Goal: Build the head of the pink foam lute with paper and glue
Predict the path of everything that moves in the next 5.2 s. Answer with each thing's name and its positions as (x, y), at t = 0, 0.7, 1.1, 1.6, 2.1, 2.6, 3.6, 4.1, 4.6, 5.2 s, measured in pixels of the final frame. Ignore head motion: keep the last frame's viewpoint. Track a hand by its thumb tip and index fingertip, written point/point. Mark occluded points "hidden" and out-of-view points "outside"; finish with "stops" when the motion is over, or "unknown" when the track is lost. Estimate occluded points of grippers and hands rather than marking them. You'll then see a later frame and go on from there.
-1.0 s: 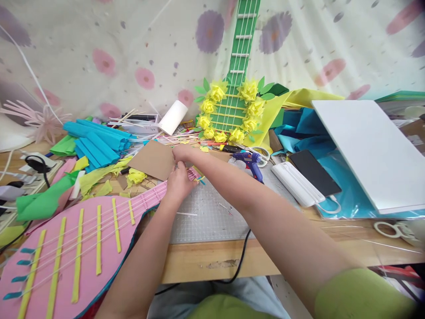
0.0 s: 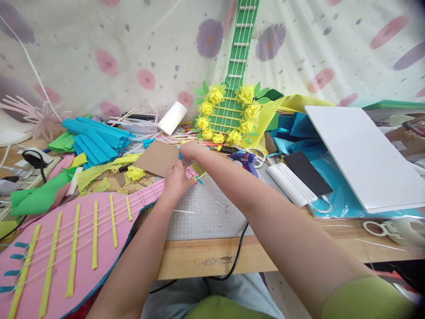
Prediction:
right hand: (173, 158)/(171, 158) (192, 149)/(181, 148) (208, 175)/(206, 176) (198, 183)/(197, 185) (198, 183)/(193, 183) (195, 184)/(191, 186) (187, 182)/(185, 183) (185, 182)/(183, 181) (185, 182)/(183, 180) (183, 185)/(185, 180)

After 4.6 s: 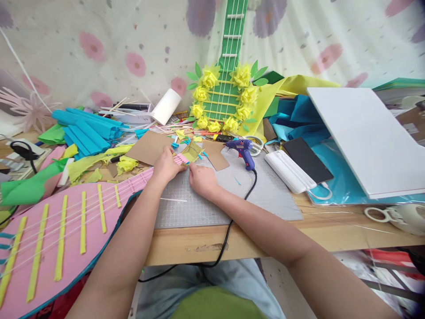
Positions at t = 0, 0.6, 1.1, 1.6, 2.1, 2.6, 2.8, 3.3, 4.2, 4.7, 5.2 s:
left hand: (171, 167)/(161, 152) (172, 168)/(160, 152) (168, 166)/(155, 150) (168, 167)/(156, 150) (170, 168)/(159, 151) (169, 168)/(158, 151) (169, 168)/(157, 152) (169, 169)/(160, 154) (169, 169)/(161, 154) (170, 169)/(161, 154) (172, 172)/(159, 142)
right hand: (179, 171)/(177, 170) (176, 174)/(179, 170) (182, 175)/(180, 174) (178, 172)/(176, 170) (178, 171)/(176, 167) (177, 173)/(177, 172) (177, 173)/(177, 173) (177, 173)/(175, 172) (176, 173)/(175, 171) (176, 173)/(176, 171) (197, 151)/(196, 151)

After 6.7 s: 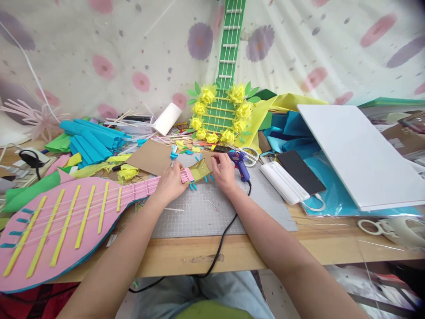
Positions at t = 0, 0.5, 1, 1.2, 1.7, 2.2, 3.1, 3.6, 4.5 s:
pink foam lute: (103, 206) (103, 207) (95, 209) (95, 210) (95, 210) (81, 212) (78, 183) (63, 189) (67, 194)
large brown cardboard sheet: (150, 157) (150, 157) (147, 142) (153, 133) (173, 133) stops
small blue paper peg: (191, 188) (192, 188) (192, 187) (192, 188) (192, 188) (181, 189) (155, 140) (155, 143) (160, 151)
blue crepe paper strip: hidden hidden (165, 160) (165, 160) (165, 160) (165, 160) (165, 160) (165, 160) (187, 152)
left hand: (172, 181)/(169, 168) (172, 181)/(169, 166) (172, 183)/(171, 167) (172, 182)/(171, 166) (172, 183)/(172, 169) (162, 184)/(159, 168) (138, 141)/(122, 123) (137, 143)/(122, 127) (140, 151)/(127, 133)
right hand: (201, 159)/(197, 159) (163, 158)/(164, 160) (142, 155)/(144, 155) (157, 139)/(159, 137) (162, 151)/(157, 153) (166, 150)/(160, 149) (143, 162)/(140, 161) (140, 160)/(140, 161) (159, 159)/(155, 158)

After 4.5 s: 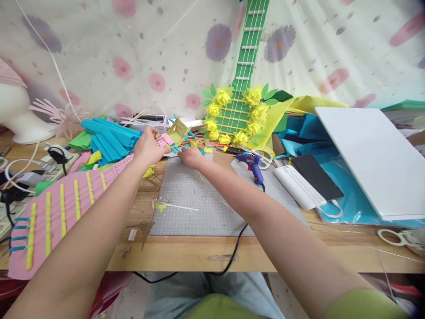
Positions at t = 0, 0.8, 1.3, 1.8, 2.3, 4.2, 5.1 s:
pink foam lute: (91, 190) (100, 193) (119, 178) (153, 135) (163, 153) hidden (162, 152)
small blue paper peg: (175, 151) (189, 162) (201, 173) (194, 186) (187, 200) hidden (185, 201)
blue crepe paper strip: (201, 152) (207, 166) stops
left hand: (157, 151)/(145, 133) (169, 159)/(161, 137) (182, 167)/(182, 150) (178, 176)/(194, 168) (175, 191)/(194, 181) unknown
right hand: (172, 159)/(167, 157) (208, 165)/(202, 164) (227, 163)/(221, 160) (223, 167)/(217, 164) (205, 176)/(201, 173) (201, 176)/(199, 177) (198, 178)/(196, 180)

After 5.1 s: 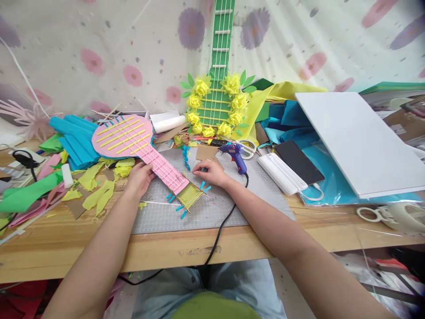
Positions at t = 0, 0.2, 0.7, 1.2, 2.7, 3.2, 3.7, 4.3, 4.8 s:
pink foam lute: (141, 148) (141, 146) (136, 124) (162, 127) (163, 138) stops
small blue paper peg: (169, 197) (167, 197) (162, 189) (161, 186) (164, 190) (164, 191) hidden hidden hidden
left hand: (141, 164)/(140, 160) (139, 162)/(137, 159) (139, 149)/(137, 144) (153, 149)/(153, 143) (160, 178)/(162, 172) (146, 180)/(154, 161) (157, 183)/(177, 182) (158, 182)/(176, 185) (158, 182)/(175, 186)
right hand: (180, 172)/(179, 174) (181, 171)/(179, 173) (183, 169)/(181, 170) (181, 173)/(181, 175) (181, 183)/(181, 184) (181, 183)/(182, 183) (183, 185)/(183, 186) (183, 186)/(182, 188) (184, 187)/(181, 189)

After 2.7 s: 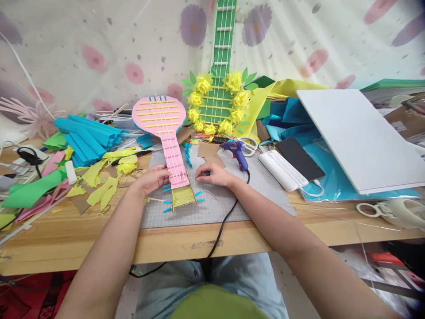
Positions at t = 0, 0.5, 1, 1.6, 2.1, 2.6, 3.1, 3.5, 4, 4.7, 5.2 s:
left hand: (162, 175)/(165, 169) (148, 176)/(156, 158) (160, 179)/(179, 179) (161, 179)/(178, 181) (161, 178)/(177, 182) (163, 179)/(176, 183) (161, 178)/(174, 183) (161, 178)/(173, 184) (158, 176)/(171, 183) (160, 175)/(170, 181) (162, 174)/(176, 178)
right hand: (183, 180)/(183, 181) (184, 179)/(184, 180) (185, 181)/(185, 183) (185, 183)/(184, 184) (186, 183)/(183, 186) (185, 183)/(182, 186) (184, 183)/(183, 186) (182, 183)/(181, 187) (179, 183)/(178, 186) (177, 181)/(175, 184) (194, 179)/(195, 180)

